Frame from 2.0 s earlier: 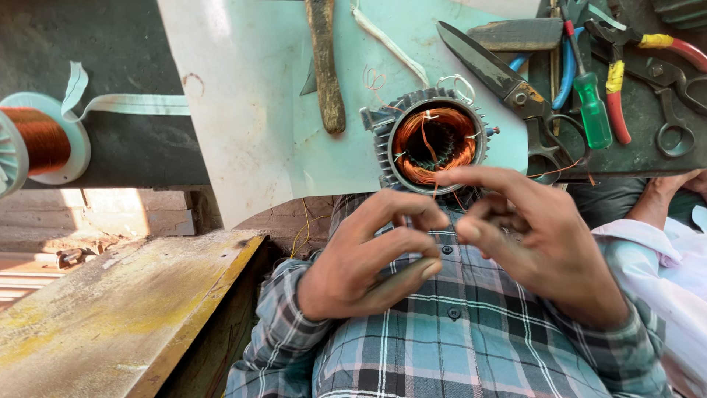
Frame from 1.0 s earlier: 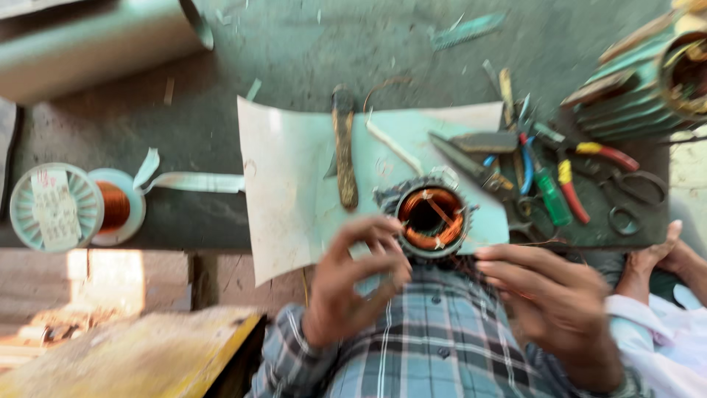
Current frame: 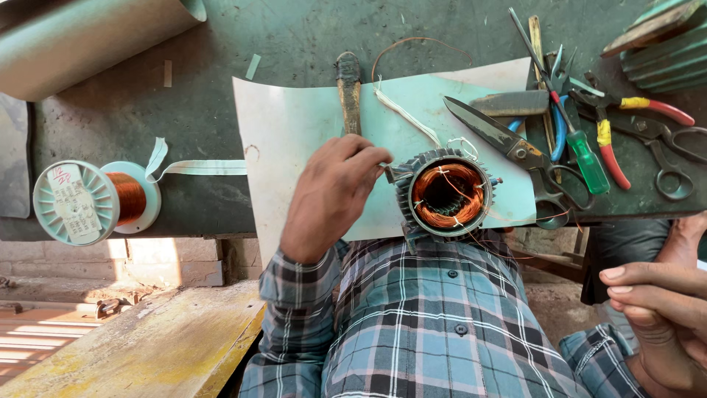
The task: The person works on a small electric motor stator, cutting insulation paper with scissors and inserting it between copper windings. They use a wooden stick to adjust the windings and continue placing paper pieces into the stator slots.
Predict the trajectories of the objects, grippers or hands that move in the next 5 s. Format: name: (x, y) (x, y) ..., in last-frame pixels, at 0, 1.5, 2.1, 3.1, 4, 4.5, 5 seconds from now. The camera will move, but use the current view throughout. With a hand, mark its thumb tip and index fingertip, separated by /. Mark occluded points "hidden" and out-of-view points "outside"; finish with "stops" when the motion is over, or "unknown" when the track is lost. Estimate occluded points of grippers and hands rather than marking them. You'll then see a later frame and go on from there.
large curled insulation paper sheet: (88, 42) (88, 42) (88, 42) hidden (102, 20) (115, 20) (127, 20)
thin copper lead wire: (503, 252) (504, 252) (505, 221) (470, 156) (532, 200) (493, 257) hidden
left hand: (377, 171)/(385, 159) (281, 256)/(279, 256) (408, 251)/(399, 242) (340, 343)/(332, 339) outside unknown
right hand: (628, 302)/(623, 294) (572, 276)/(564, 267) (582, 221)/(558, 216) (676, 141)/(653, 146) (528, 219)/(542, 196) (525, 270)/(542, 252) (630, 255)/(645, 248)

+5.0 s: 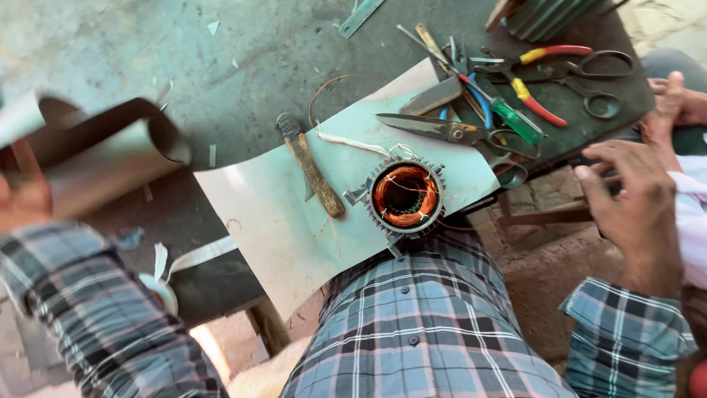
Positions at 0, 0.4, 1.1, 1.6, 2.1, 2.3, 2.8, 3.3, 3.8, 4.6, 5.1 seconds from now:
large curled insulation paper sheet: (99, 155) (200, 79) (258, 167) (208, 233) (205, 235) (193, 255) (198, 300) (218, 280) (237, 278) (241, 271) (239, 269)
slim dark metal scissors: (566, 73) (566, 73) (566, 73) (531, 74) (558, 103) (560, 132) (423, 321) (330, 292) (313, 295) (314, 293) (301, 297)
left hand: outside (35, 173)/(20, 163) (311, 228)/(291, 219) (235, 296)/(180, 308) (248, 284)/(201, 301) (230, 307)/(211, 318) (212, 337)/(161, 349) (232, 337)/(189, 341) (270, 337)/(229, 347) (274, 333)/(234, 343) (284, 336)/(245, 343)
right hand: (580, 167)/(588, 156) (617, 116)/(622, 101) (586, 96)/(580, 80) (559, 100)/(571, 76) (606, 100)/(591, 117) (599, 153)/(575, 138) (486, 307)/(439, 271) (372, 283)/(393, 278) (351, 293)/(376, 271) (359, 298)/(378, 271) (345, 302)/(365, 267)

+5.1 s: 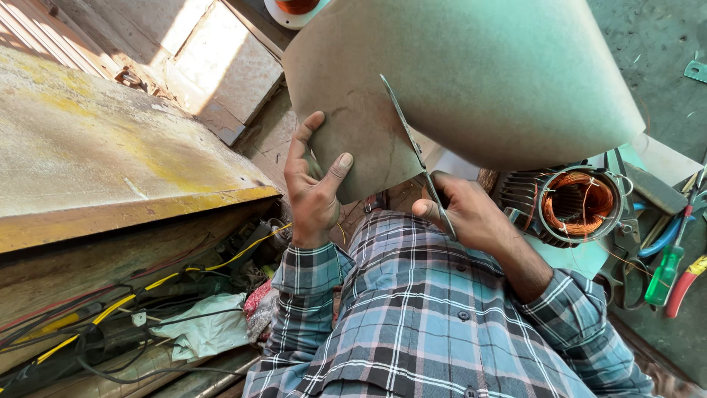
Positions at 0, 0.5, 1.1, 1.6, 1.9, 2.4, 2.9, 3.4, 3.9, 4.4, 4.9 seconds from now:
large curled insulation paper sheet: (458, 80) (456, 80) (461, 84) (448, 62) (476, 64) (492, 50) (469, 43) (454, 50) (451, 46) (451, 49) (453, 52)
slim dark metal scissors: (421, 161) (421, 157) (466, 209) (450, 230) (437, 238) (418, 247) (384, 202) (386, 193) stops
left hand: (351, 156)/(324, 115) (348, 159)/(318, 117) (338, 158)/(358, 115) (366, 74)/(385, 59) (398, 78)/(407, 75) (411, 83)/(426, 76) (422, 93)/(430, 97) (415, 101)/(424, 103) (409, 101)/(422, 104) (410, 103)/(422, 105) (411, 105)/(422, 112)
right hand: (415, 209)/(433, 212) (414, 209)/(427, 209) (454, 262)/(457, 254) (410, 281)/(425, 275) (394, 282)/(408, 279) (374, 277)/(384, 273) (341, 214)/(339, 228) (341, 201)/(343, 219) stops

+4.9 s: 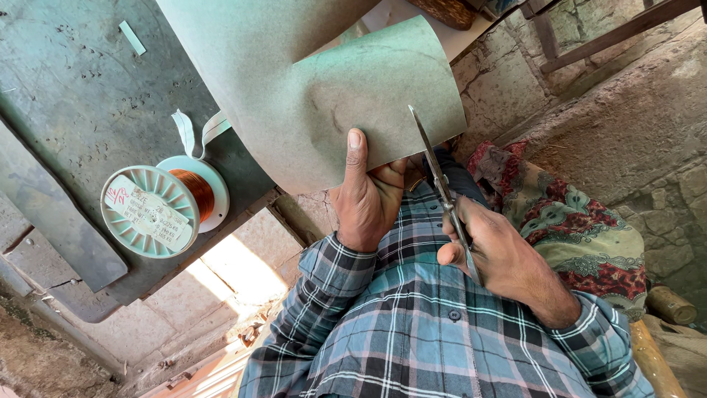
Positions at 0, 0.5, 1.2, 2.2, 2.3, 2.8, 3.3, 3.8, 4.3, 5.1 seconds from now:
large curled insulation paper sheet: (303, 75) (308, 74) (306, 69) (312, 77) (310, 77) (298, 79) (310, 79) (307, 82) (309, 83) (299, 50)
slim dark metal scissors: (444, 192) (445, 193) (442, 183) (433, 166) (433, 164) (432, 165) (436, 158) (432, 151) (431, 141) (495, 113)
left hand: (353, 138)/(362, 116) (358, 139)/(365, 117) (359, 137)/(366, 116) (364, 146)/(375, 121) (364, 147)/(373, 123) (364, 149)/(396, 119) (370, 150)/(400, 131) (369, 151)/(402, 137) (370, 154)/(405, 137) (363, 146)/(397, 121)
right hand: (442, 258)/(454, 236) (439, 258)/(455, 237) (430, 240)/(454, 237) (420, 222)/(440, 222) (422, 217)/(440, 222) (419, 223)/(437, 227) (421, 216)/(440, 214) (420, 208)/(439, 214) (426, 204)/(437, 203) (434, 170)/(455, 163)

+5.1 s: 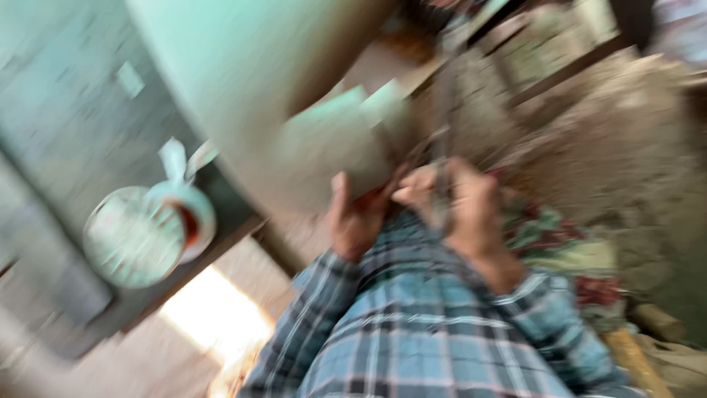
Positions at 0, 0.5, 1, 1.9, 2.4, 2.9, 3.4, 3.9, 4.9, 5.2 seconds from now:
large curled insulation paper sheet: (265, 94) outside outside (228, 7) (237, 56) (270, 60) (268, 69) (266, 67) (275, 79) (278, 76)
slim dark metal scissors: (444, 138) (394, 88) (391, 85) (428, 74) (431, 183) (414, 226) (407, 215) (407, 214) (398, 194) (398, 196)
cut insulation paper strip: (389, 116) (361, 48) (423, 109) hidden hidden hidden hidden hidden hidden hidden
left hand: (333, 175)/(364, 149) (339, 160)/(349, 152) (366, 155)/(365, 141) (304, 192)/(311, 141) (310, 181)/(319, 171) (319, 162)/(347, 163) (326, 163)/(343, 159) (330, 166)/(349, 165) (336, 175)/(353, 160) (335, 176)/(350, 163)
right hand: (395, 193)/(416, 185) (375, 146)/(393, 152) (371, 153)/(388, 158) (392, 148)/(406, 151) (428, 231)/(427, 224) (421, 279)/(427, 264) (414, 275)/(421, 263) (412, 277)/(425, 264) (392, 255)/(419, 244) (387, 254)/(416, 247)

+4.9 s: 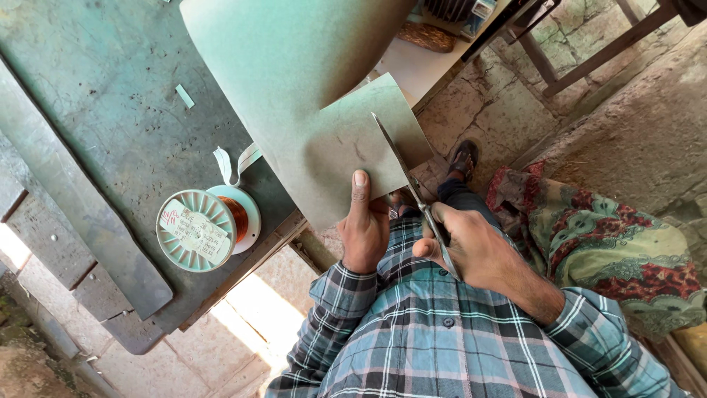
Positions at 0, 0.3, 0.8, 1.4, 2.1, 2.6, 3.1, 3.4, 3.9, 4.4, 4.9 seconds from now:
large curled insulation paper sheet: (298, 94) (301, 91) (296, 90) (294, 79) (297, 75) (306, 82) (308, 80) (318, 75) (308, 77) (313, 66) (317, 60)
slim dark metal scissors: (416, 195) (417, 196) (414, 191) (409, 187) (410, 184) (410, 179) (408, 170) (410, 169) (410, 164) (410, 157) (408, 149)
left hand: (357, 178)/(373, 164) (356, 180)/(370, 168) (352, 176)/(381, 193) (351, 169)/(392, 160) (353, 165)/(388, 140) (364, 170)/(405, 147) (366, 173)/(405, 148) (371, 168)/(408, 163) (368, 166)/(407, 141) (373, 163)/(404, 156) (372, 167)/(394, 156)
right hand: (412, 252)/(441, 243) (408, 252)/(438, 246) (409, 244)/(431, 247) (405, 240)/(428, 244) (408, 240)/(431, 242) (403, 231)/(426, 230) (400, 225)/(428, 219) (400, 228)/(429, 218) (399, 223)/(429, 215) (403, 214)/(427, 208) (407, 197)/(417, 202)

